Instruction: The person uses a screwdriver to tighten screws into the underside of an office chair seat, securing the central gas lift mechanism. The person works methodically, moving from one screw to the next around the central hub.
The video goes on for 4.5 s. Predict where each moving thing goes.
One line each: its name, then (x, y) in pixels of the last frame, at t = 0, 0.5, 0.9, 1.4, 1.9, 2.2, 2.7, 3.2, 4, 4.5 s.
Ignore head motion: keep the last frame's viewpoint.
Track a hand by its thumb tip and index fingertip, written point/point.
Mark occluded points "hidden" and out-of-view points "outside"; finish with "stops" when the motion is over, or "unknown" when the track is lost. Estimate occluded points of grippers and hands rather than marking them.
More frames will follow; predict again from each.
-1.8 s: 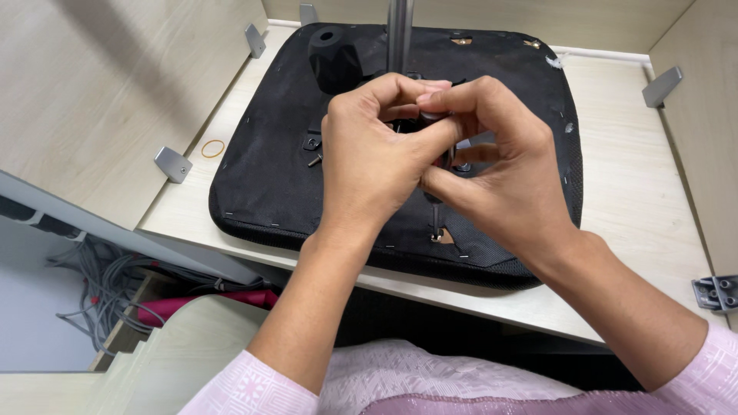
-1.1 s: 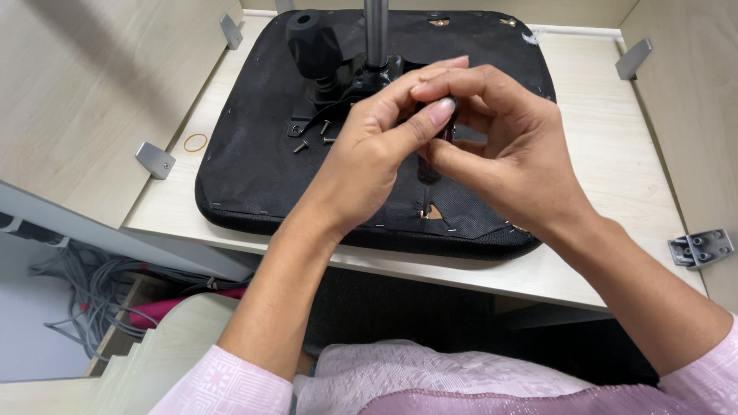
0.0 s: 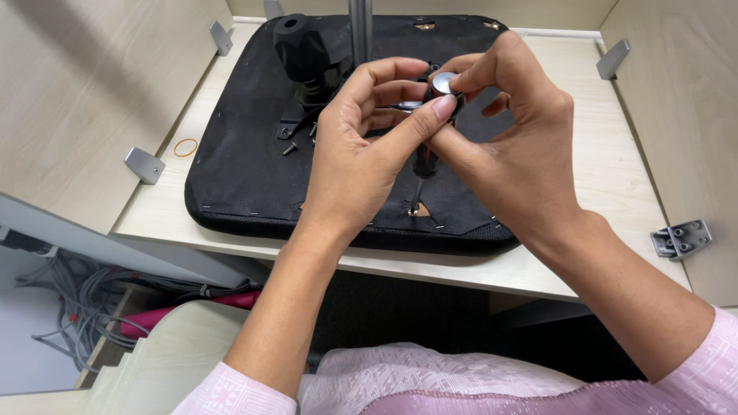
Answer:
red and black screwdriver: (429, 144) (424, 151) (426, 156) (417, 144) (432, 146) (440, 131) (427, 141) (433, 135) stops
left hand: (442, 113)/(426, 72) (440, 101)/(457, 83) (463, 119)/(423, 93) (415, 107)/(450, 97) (458, 121)/(450, 103) (446, 95)/(451, 27) (451, 104)/(438, 34) (486, 116)/(455, 40) (462, 116)/(424, 29) (437, 111)/(437, 54)
right hand: (420, 113)/(461, 93) (435, 134)/(457, 122) (425, 131)/(445, 110) (418, 143)/(402, 87) (417, 130)/(430, 88) (439, 123)/(445, 63) (442, 129)/(443, 76) (439, 134)/(436, 75) (416, 151)/(437, 91) (424, 135)/(434, 81)

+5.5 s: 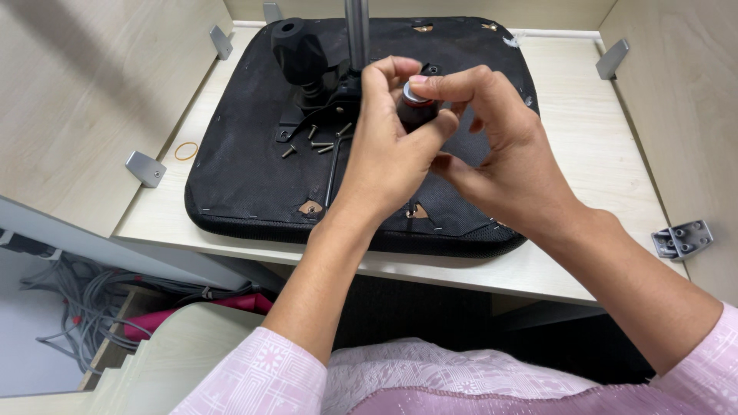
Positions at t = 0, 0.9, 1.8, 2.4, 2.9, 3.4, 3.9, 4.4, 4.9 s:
red and black screwdriver: (416, 133) (422, 141) (422, 130) (417, 129) (410, 130) (415, 129) (401, 133) (412, 148) (419, 128)
left hand: (459, 105)/(419, 59) (459, 146)/(425, 118) (464, 133)/(424, 92) (434, 118)/(428, 74) (446, 119)/(392, 107) (433, 127)/(405, 100) (459, 125)/(420, 51) (422, 138)/(447, 93) (483, 117)/(458, 81)
right hand: (420, 164)/(425, 99) (419, 171)/(414, 86) (427, 157)/(414, 87) (428, 143)/(427, 86) (412, 144)/(412, 99) (426, 148)/(434, 103) (408, 162)/(423, 96) (423, 168)/(423, 113) (419, 164)/(419, 125)

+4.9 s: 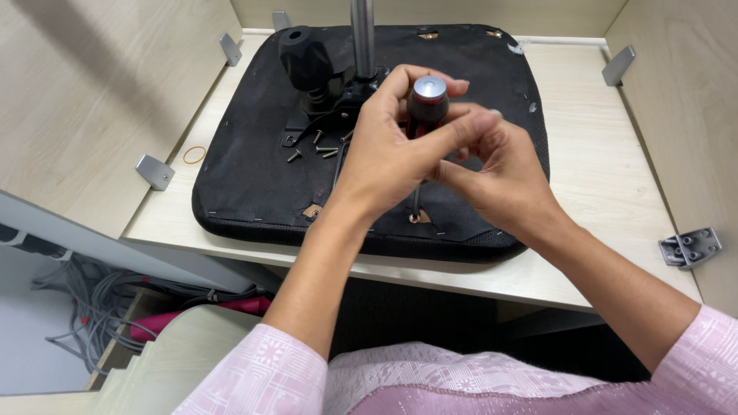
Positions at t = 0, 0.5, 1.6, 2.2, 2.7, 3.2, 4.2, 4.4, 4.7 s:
red and black screwdriver: (423, 133) (441, 137) (434, 127) (446, 127) (444, 136) (449, 131) (415, 138) (424, 132) (425, 139)
left hand: (484, 123)/(462, 88) (471, 154)/(442, 111) (398, 182)/(392, 147) (422, 218)/(415, 206) (422, 203)/(432, 145) (430, 183)/(439, 147) (425, 223)/(407, 212) (430, 220)/(409, 209) (434, 219)/(413, 216)
right hand: (424, 168)/(424, 131) (417, 170)/(418, 131) (426, 143)/(424, 102) (441, 137)/(437, 100) (417, 163)/(431, 95) (422, 149)/(437, 84) (407, 148)/(418, 60) (424, 132)/(418, 57) (396, 153)/(415, 87)

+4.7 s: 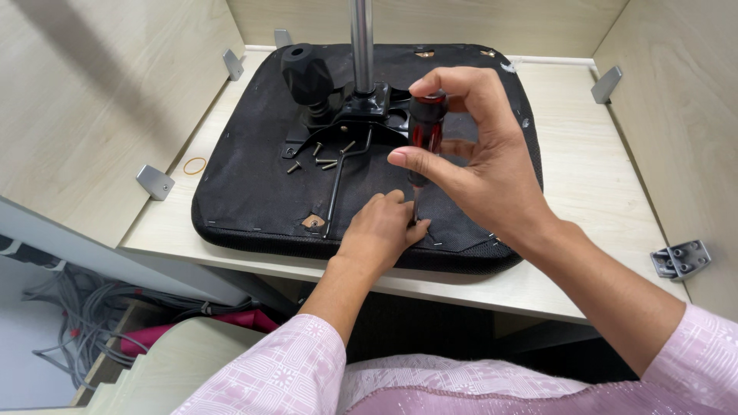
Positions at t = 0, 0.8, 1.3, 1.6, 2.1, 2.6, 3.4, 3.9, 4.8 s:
red and black screwdriver: (423, 148) (420, 145) (418, 148) (434, 152) (430, 143) (414, 154) (431, 147) (438, 134) (428, 134)
small metal screw: (414, 224) (414, 223) (415, 224) (416, 225) (419, 209) (418, 209) (423, 208) (425, 222) (419, 223)
left hand: (430, 226)/(409, 224) (425, 156)/(443, 102) (458, 164)/(449, 131) (424, 187)/(423, 170) (433, 167)/(445, 143) (419, 182)/(437, 144) (430, 176)/(437, 142) (419, 230)/(420, 196) (428, 231)/(413, 219)
right hand: (396, 160)/(413, 99) (403, 144)/(419, 93) (401, 147)/(417, 97) (404, 153)/(433, 105) (419, 152)/(433, 90) (404, 161)/(402, 94) (401, 146)/(423, 105) (420, 144)/(429, 78) (416, 150)/(434, 65)

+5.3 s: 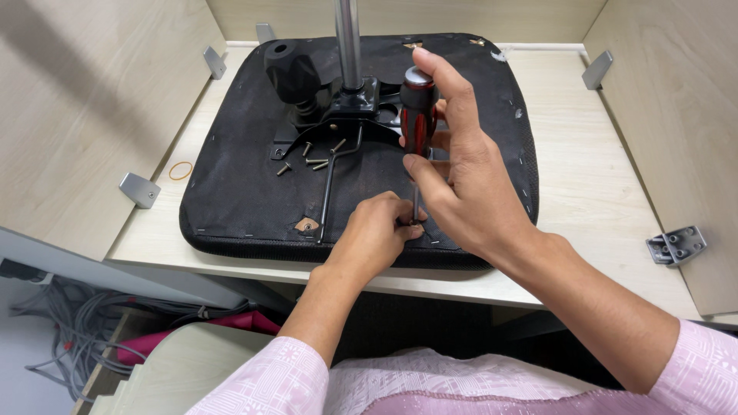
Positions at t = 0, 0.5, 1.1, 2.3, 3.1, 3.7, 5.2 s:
red and black screwdriver: (416, 136) (435, 139) (475, 106) (570, 151) (555, 160) (521, 172) (545, 149)
small metal screw: (413, 224) (413, 223) (404, 198) hidden hidden hidden hidden
left hand: (421, 231)/(416, 220) (423, 236)/(407, 223) (411, 203)/(403, 190) (463, 151)/(472, 124) (538, 158)/(567, 86) (544, 135)/(576, 84) (602, 145)/(587, 89)
right hand: (412, 162)/(424, 57) (419, 161)/(446, 53) (458, 116)/(537, 41) (546, 162)/(600, 76) (524, 166)/(587, 102) (516, 177)/(554, 109) (511, 166)/(543, 112)

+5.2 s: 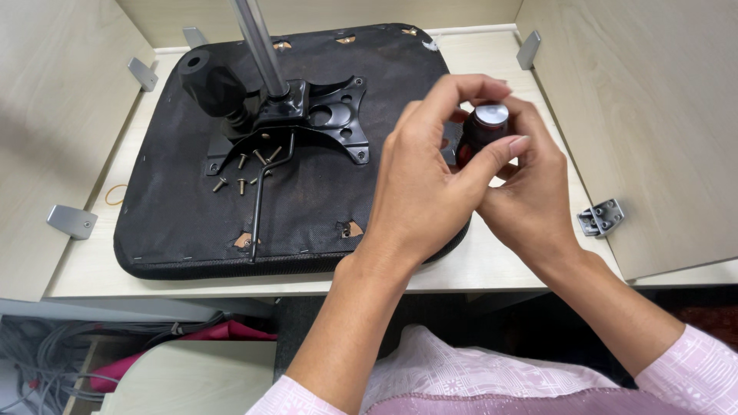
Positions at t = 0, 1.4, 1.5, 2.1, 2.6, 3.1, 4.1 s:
red and black screwdriver: (475, 148) (479, 159) (478, 158) (491, 142) (492, 145) (493, 162) (469, 152)
left hand: (521, 142)/(502, 89) (538, 152)/(499, 132) (538, 151)/(496, 132) (504, 122)/(514, 93) (531, 133)/(534, 94) (568, 166)/(521, 132) (547, 135)/(511, 133)
right hand: (449, 165)/(472, 109) (452, 174)/(465, 140) (450, 174)/(465, 135) (486, 154)/(484, 140) (481, 161)/(501, 144) (453, 211)/(456, 194) (443, 217)/(456, 216)

